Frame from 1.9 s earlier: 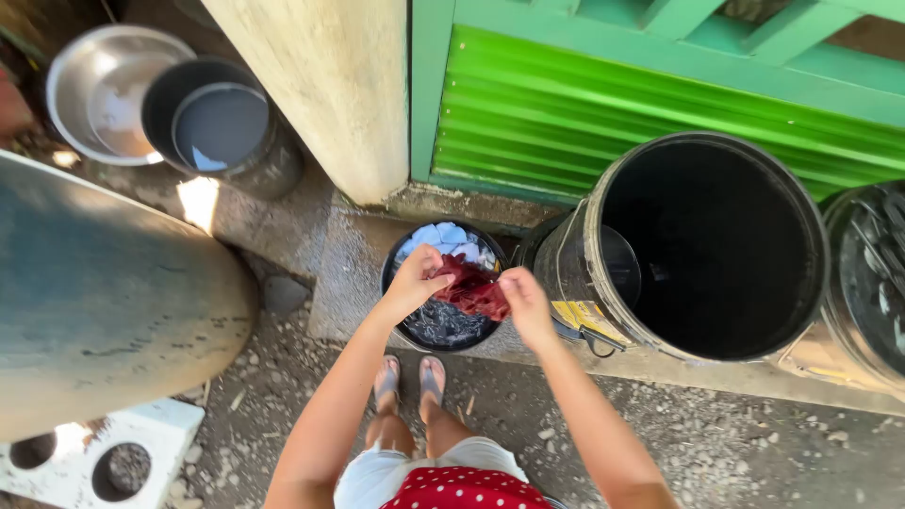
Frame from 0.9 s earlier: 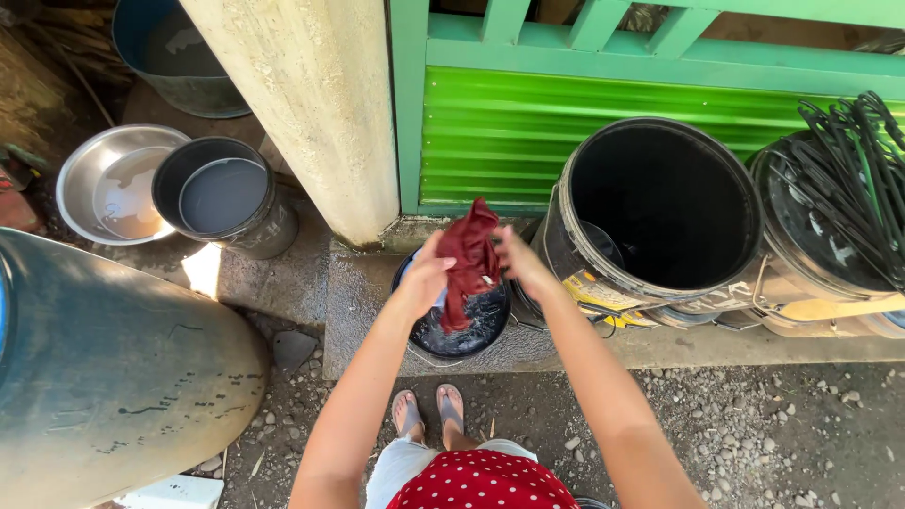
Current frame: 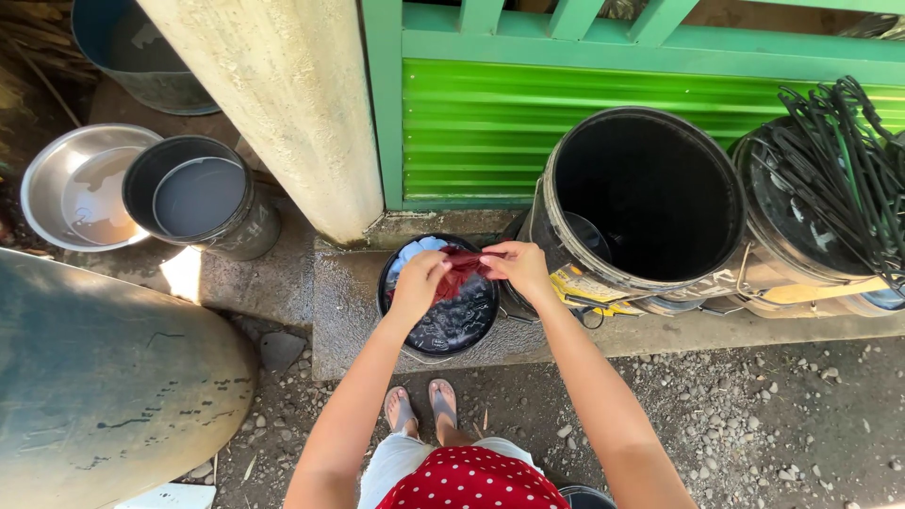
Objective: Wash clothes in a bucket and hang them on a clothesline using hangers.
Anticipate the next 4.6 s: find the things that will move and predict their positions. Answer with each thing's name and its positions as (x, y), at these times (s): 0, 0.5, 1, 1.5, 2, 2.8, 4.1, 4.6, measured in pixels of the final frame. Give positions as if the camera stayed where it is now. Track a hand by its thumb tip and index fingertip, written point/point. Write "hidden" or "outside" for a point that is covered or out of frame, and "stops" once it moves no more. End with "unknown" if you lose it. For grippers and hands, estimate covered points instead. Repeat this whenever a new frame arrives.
dark red shirt: (457, 273) (460, 264) (438, 284) (425, 304) (425, 322) (433, 307) (424, 292) (421, 298)
left hand: (446, 264)/(445, 259) (433, 267)/(438, 266) (403, 288)/(416, 271) (397, 325)/(407, 287) (403, 331)/(411, 300) (385, 307)/(392, 287) (412, 319)/(414, 281) (407, 310)/(415, 285)
right hand: (485, 260)/(484, 251) (493, 239)/(502, 227) (467, 273)/(453, 276) (450, 303)/(430, 283) (452, 331)/(431, 304) (486, 314)/(471, 297) (452, 298)/(447, 281) (435, 311)/(432, 301)

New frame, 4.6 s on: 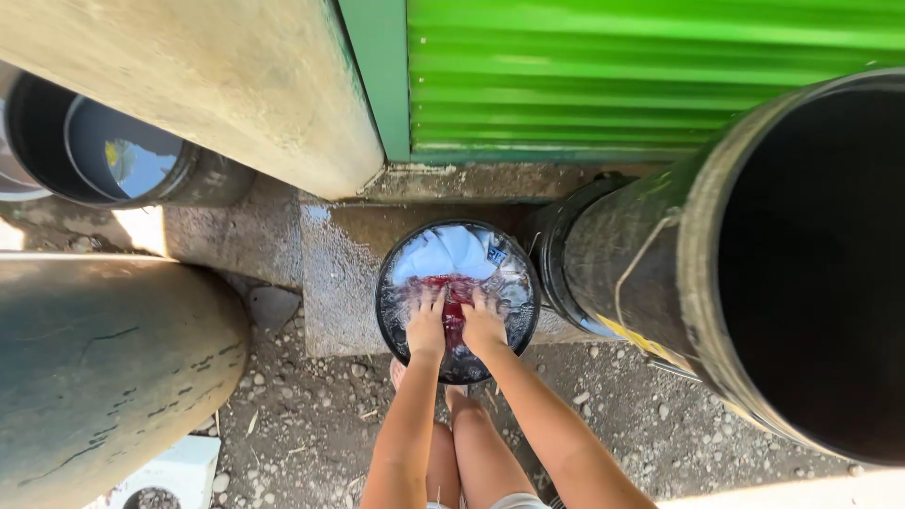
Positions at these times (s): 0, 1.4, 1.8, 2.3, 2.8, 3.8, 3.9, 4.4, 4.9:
dark red shirt: (450, 304) outside (534, 427) (459, 320) (457, 322) (549, 365) (549, 376) (701, 372) (514, 317)
left hand: (432, 318)/(443, 287) outside/(666, 499) (502, 362)/(538, 353) (432, 332)/(434, 309) (431, 329)/(436, 307) (578, 326)/(606, 296) (561, 351)/(599, 298) (566, 344)/(562, 299) (527, 342)/(524, 285)
right hand: (468, 322)/(463, 306) outside (640, 390)/(615, 391) (490, 334)/(481, 317) (497, 343)/(479, 317) (563, 297)/(571, 284) (578, 324)/(580, 309) outside (528, 326)/(519, 325)

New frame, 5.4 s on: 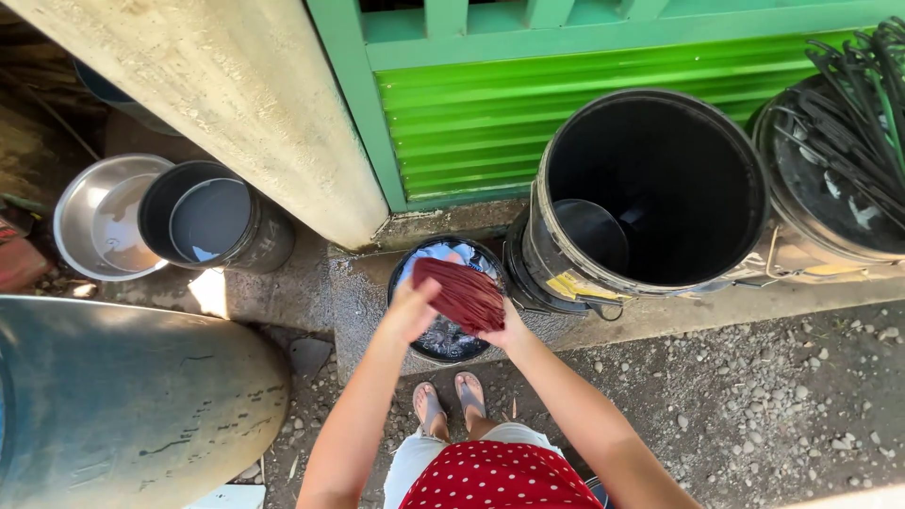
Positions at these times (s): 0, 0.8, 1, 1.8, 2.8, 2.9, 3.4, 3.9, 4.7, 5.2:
dark red shirt: (462, 294) (458, 310) (460, 301) (461, 304) hidden hidden (462, 281) (444, 308) (467, 309) (474, 309)
left hand: (439, 286)/(449, 262) (441, 293)/(446, 284) (421, 269)/(440, 278) (454, 266)/(460, 274) (475, 304)/(475, 297) (475, 305)/(476, 297) (434, 235)/(441, 251) (469, 265)/(493, 250) (483, 291)/(483, 288) (492, 288)/(491, 286)
right hand: (488, 287)/(468, 283) (488, 286)/(456, 295) (495, 274)/(475, 281) (453, 309)/(454, 300) (419, 350)/(414, 340) (419, 352)/(414, 343) (473, 281)/(504, 256) (436, 372)/(431, 376) (428, 335)/(423, 325) (436, 339)/(424, 327)

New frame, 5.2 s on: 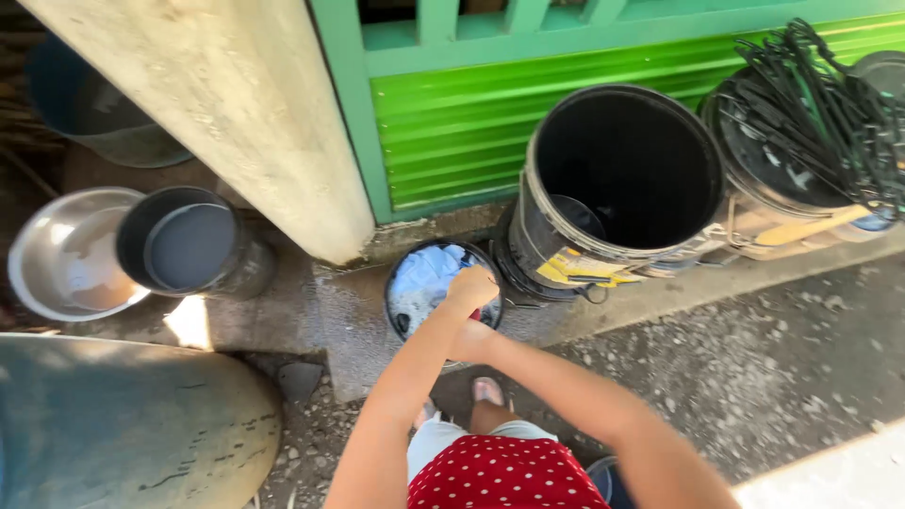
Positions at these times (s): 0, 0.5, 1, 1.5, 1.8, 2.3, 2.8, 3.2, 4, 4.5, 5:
dark red shirt: (475, 314) (420, 268) (382, 342) (286, 439) (288, 483) outside (324, 414) outside outside outside (340, 484)
left hand: (491, 290)/(490, 289) (382, 244)/(387, 241) (374, 352)/(356, 327) (253, 464)/(241, 447) (227, 503)/(214, 493) outside/(168, 482) (237, 475)/(211, 458) outside outside outside outside
right hand: (439, 347)/(426, 337) (431, 256)/(442, 230) (375, 270)/(369, 271) (239, 357)/(233, 365) (190, 382)/(218, 403) (217, 382)/(203, 377) (311, 352)/(293, 341) (287, 375)/(262, 378) (307, 424)/(297, 458) (221, 405)/(199, 401) (342, 424)/(339, 426)

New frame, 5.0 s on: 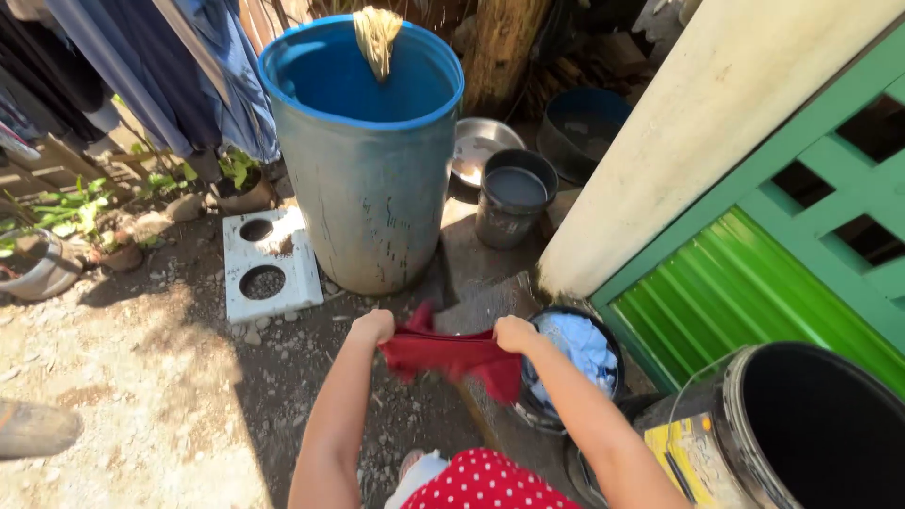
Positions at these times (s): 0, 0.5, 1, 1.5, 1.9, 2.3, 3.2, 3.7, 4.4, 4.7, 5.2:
dark red shirt: (450, 355) (420, 322) (454, 196) (397, 352) (436, 236) (435, 353) (473, 298) (448, 311) (432, 314) (463, 299) (599, 270)
left hand: (392, 327)/(395, 326) (369, 255)/(375, 253) (388, 278)/(394, 269) (372, 276)/(375, 261) (357, 219)/(360, 212) (390, 292)/(391, 289) (419, 303)/(428, 293) (395, 252)/(412, 248) (385, 243)/(388, 224) (410, 249)/(424, 224) (543, 237)/(580, 206)
right hand: (500, 339)/(492, 339) (480, 256)/(476, 236) (510, 263)/(508, 251) (496, 275)/(487, 254) (521, 211)/(513, 193) (510, 310)/(495, 308) (523, 309)/(519, 309) (553, 239)/(534, 230) (497, 310)/(463, 296) (559, 274)/(547, 253) (673, 318)/(679, 288)

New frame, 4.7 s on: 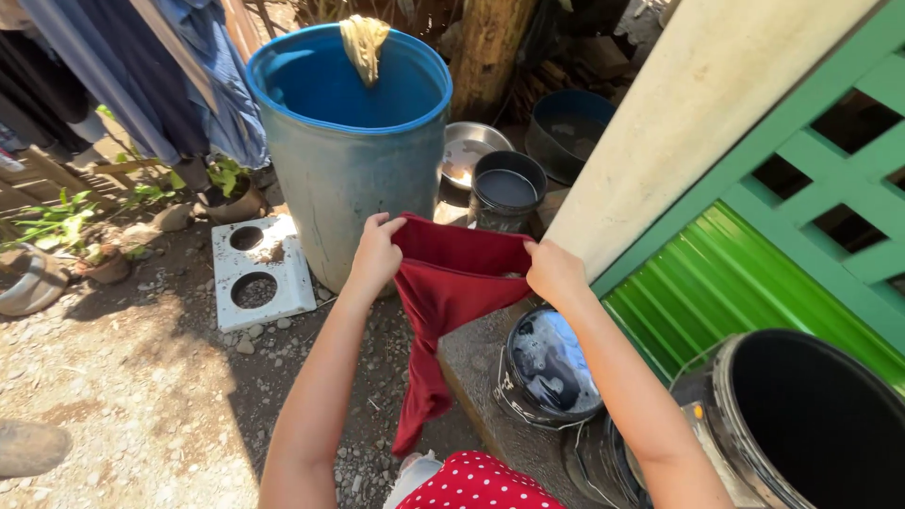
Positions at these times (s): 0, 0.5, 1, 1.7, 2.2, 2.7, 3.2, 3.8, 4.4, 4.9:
dark red shirt: (445, 297) (576, 262) (740, 405) outside (821, 478) (592, 281) (463, 247) (461, 307) (421, 281) (425, 313)
black clothes hanger: hidden hidden hidden hidden outside (731, 287) (551, 236) (474, 240) (431, 222) (417, 255)
left hand: (391, 249)/(403, 223) (521, 232)/(555, 201) (727, 318)/(796, 315) outside (844, 386)/outside (595, 218)/(625, 204) (459, 214)/(489, 185) (469, 229)/(464, 218) (420, 207)/(409, 201) (406, 252)/(401, 244)
right hand: (539, 268)/(526, 248) (649, 307)/(654, 277) (881, 449)/(873, 425) outside outside (803, 370)/(798, 351) (621, 284)/(619, 268) (533, 252)/(537, 237) (505, 275)/(496, 267) (539, 293)/(536, 269)

